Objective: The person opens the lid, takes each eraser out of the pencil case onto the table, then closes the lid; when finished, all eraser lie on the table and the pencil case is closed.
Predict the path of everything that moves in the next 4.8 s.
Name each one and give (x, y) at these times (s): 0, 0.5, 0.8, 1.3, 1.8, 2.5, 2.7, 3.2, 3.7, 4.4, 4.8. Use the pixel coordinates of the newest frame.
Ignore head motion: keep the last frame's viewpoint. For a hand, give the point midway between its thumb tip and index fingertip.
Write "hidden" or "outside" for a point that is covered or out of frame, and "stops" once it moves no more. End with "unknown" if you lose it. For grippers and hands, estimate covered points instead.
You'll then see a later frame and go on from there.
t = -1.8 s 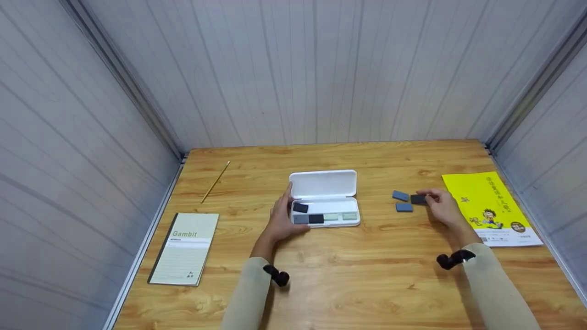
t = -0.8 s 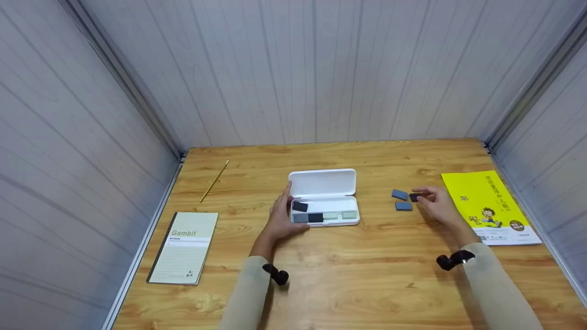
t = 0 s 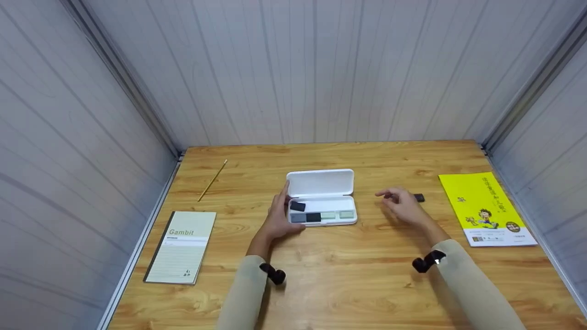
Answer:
right hand: (377, 196) (353, 199) (339, 202) (319, 200) (303, 202) (303, 205) (302, 205) (300, 204) (299, 203) (300, 204) (304, 203)

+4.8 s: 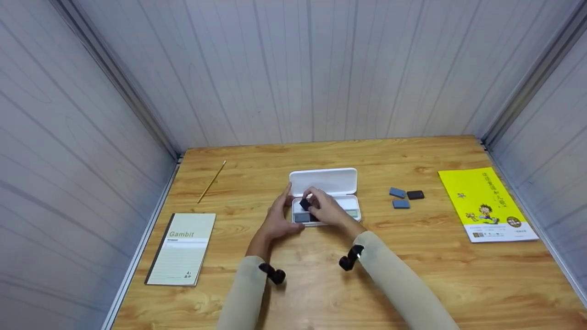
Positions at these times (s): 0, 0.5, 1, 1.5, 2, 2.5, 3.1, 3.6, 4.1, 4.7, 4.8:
black eraser: (305, 204) (308, 203) (307, 198) (318, 192) (338, 186) (365, 179) (391, 172) (402, 179) stops
right hand: (304, 202) (304, 202) (301, 197) (314, 191) (334, 185) (359, 177) (387, 171) (396, 175) stops

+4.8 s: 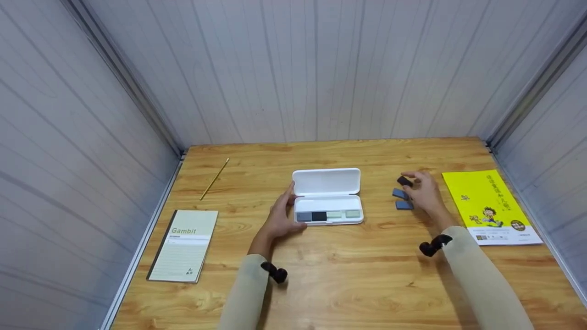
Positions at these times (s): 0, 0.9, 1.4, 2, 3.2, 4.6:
right hand: (400, 179) (366, 199) (349, 212) (347, 215) (342, 219) (350, 215)

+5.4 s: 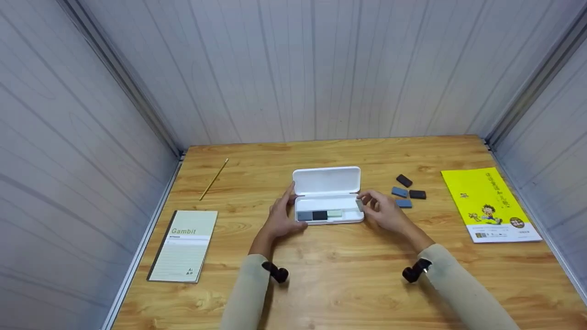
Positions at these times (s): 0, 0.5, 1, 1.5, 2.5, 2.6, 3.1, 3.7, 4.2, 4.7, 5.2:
pale green eraser: (360, 204) (381, 200) (410, 200) (418, 207) hidden hidden (419, 205) stops
right hand: (357, 201) (378, 195) (407, 194) (416, 201) (405, 202) (401, 202) (374, 202) (344, 205) (332, 212) (332, 213) (330, 217)

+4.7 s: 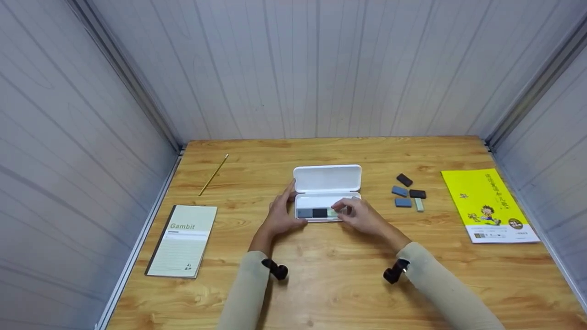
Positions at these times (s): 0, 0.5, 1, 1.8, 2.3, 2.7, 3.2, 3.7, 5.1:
pale green eraser: (333, 212) (333, 212) (335, 215) (336, 213) (335, 213) (338, 207) (348, 198) (366, 194) (377, 198)
right hand: (332, 211) (330, 215) (326, 218) (330, 211) (331, 211) (334, 203) (345, 197) (362, 190) (376, 193)

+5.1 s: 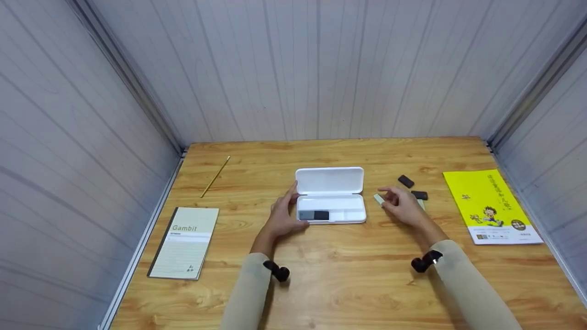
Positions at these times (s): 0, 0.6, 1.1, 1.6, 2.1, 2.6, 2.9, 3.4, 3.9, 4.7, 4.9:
right hand: (378, 195) (375, 194) (358, 200) (339, 206) (325, 213) (323, 215) (322, 215) (315, 216) (315, 213) (324, 210) (326, 211)

